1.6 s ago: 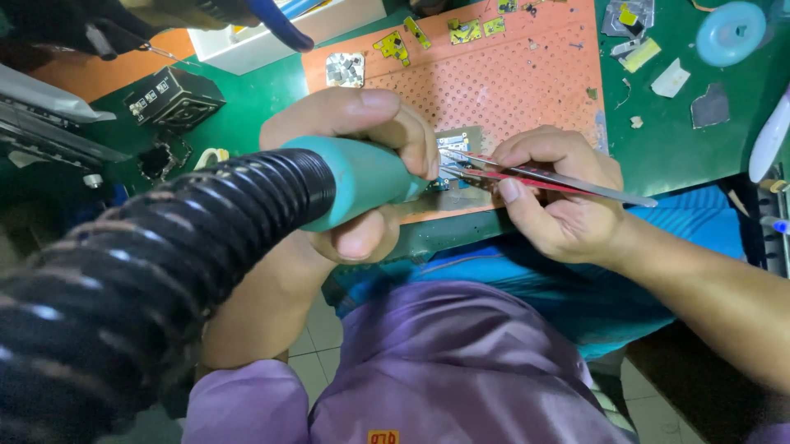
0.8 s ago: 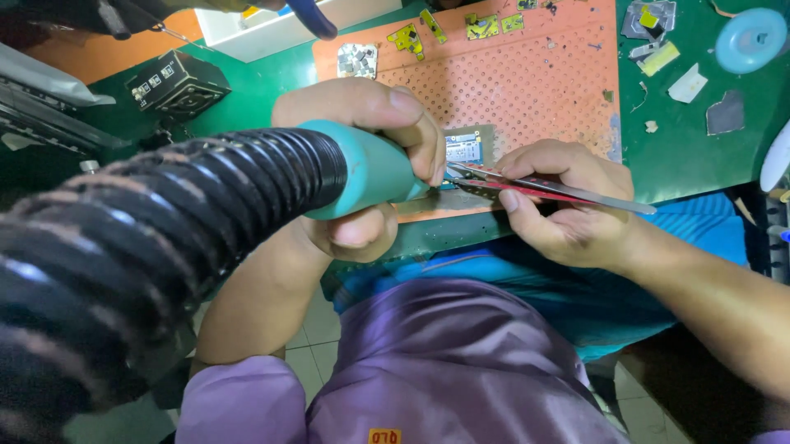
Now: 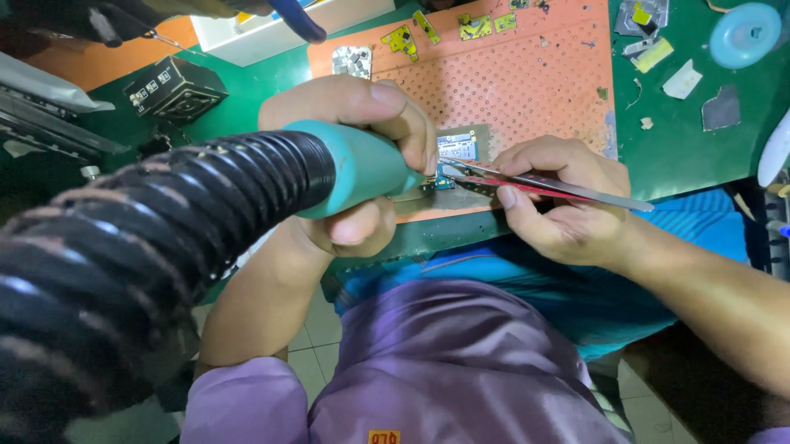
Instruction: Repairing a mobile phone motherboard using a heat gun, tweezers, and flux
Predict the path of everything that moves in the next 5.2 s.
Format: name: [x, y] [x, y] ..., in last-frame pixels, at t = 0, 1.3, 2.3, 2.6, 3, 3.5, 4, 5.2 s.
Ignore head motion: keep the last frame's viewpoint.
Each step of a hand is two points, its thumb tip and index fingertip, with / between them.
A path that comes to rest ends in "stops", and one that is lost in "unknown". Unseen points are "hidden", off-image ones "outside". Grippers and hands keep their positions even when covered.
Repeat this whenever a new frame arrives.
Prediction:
teal heat gun with black hose: [344, 168] [313, 183] [311, 192] [312, 192] [311, 193] [314, 193] [358, 178] [352, 169]
left hand: [364, 237]/[396, 106] [318, 266]/[364, 111] [312, 281]/[364, 122] [316, 280]/[368, 121] [318, 276]/[368, 117] [332, 277]/[378, 118] [393, 244]/[399, 95] [351, 243]/[382, 104]
right hand: [503, 187]/[511, 169] [490, 195]/[495, 174] [488, 199]/[492, 177] [488, 198]/[491, 177] [488, 200]/[491, 179] [488, 199]/[491, 177] [498, 190]/[507, 170] [493, 193]/[501, 173]

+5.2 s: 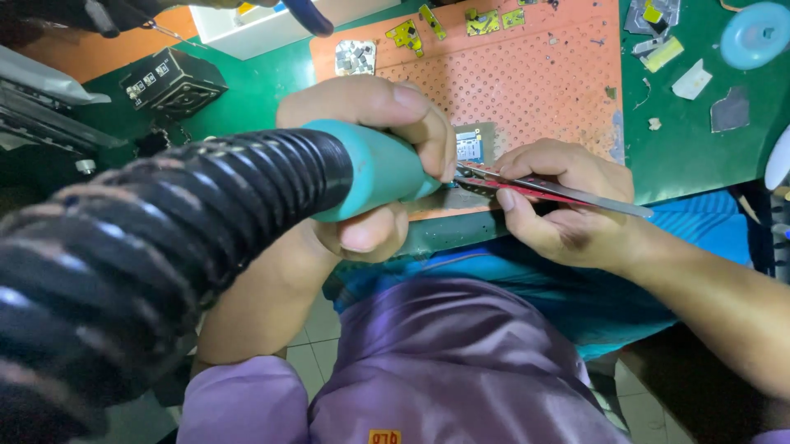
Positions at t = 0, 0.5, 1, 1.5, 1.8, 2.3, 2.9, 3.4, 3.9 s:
teal heat gun with black hose: [363, 170] [300, 195] [306, 192] [308, 193] [309, 193] [309, 193] [310, 193] [308, 187] [345, 167]
left hand: [361, 247]/[395, 103] [304, 283]/[363, 123] [317, 277]/[365, 120] [311, 280]/[366, 119] [317, 278]/[367, 119] [320, 278]/[369, 117] [316, 277]/[366, 117] [329, 262]/[372, 101] [343, 254]/[381, 99]
right hand: [499, 193]/[508, 173] [498, 192]/[506, 171] [498, 193]/[504, 172] [499, 195]/[502, 175] [499, 193]/[504, 173] [500, 194]/[504, 174] [498, 195]/[502, 175] [501, 191]/[507, 169] [506, 183]/[516, 156]

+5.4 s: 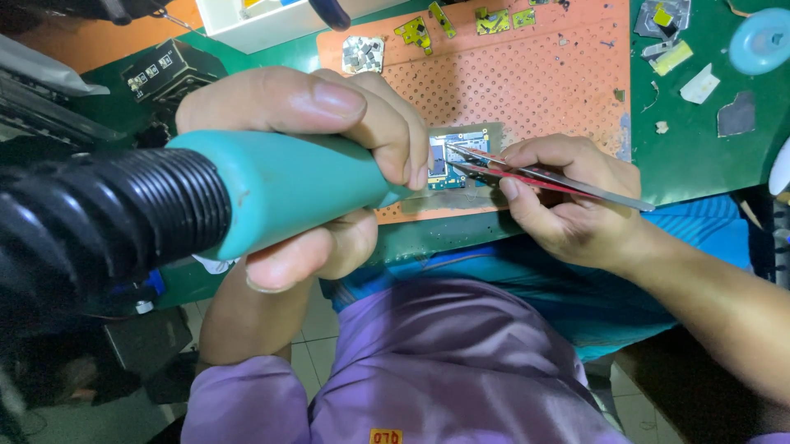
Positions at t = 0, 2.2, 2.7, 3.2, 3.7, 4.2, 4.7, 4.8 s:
red and silver tweezers: [549, 180] outside outside outside outside stops
right hand: [508, 182]/[519, 153] outside outside outside outside outside outside outside

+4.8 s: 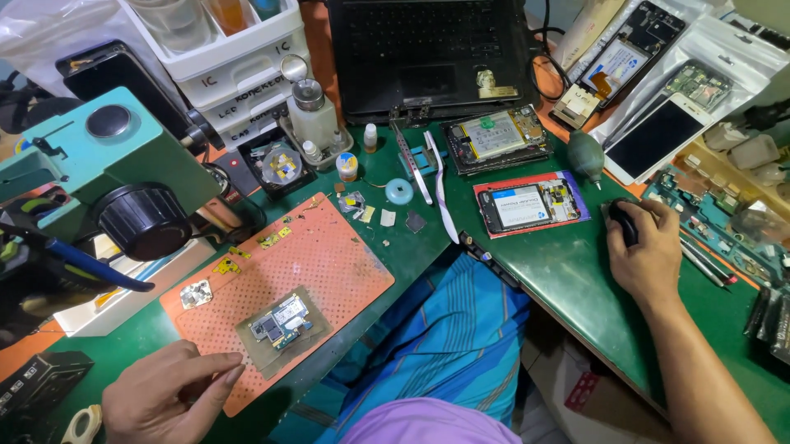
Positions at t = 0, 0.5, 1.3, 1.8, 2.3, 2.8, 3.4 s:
small black cooling fan: [43, 387] [43, 387] [43, 387] [46, 375] [79, 398] [228, 352] [293, 364]
left hand: [239, 363]/[238, 357] [237, 358]/[235, 351] [168, 434]/outside [55, 374]/outside [87, 396]/[59, 403] [225, 376]/[203, 353] [306, 391]/[254, 352]
right hand: [613, 223]/[621, 204] [615, 221]/[626, 202] [467, 291]/[454, 275] [427, 364]/[415, 358] [425, 363]/[413, 355] [427, 362]/[414, 353] [312, 371]/[272, 334]

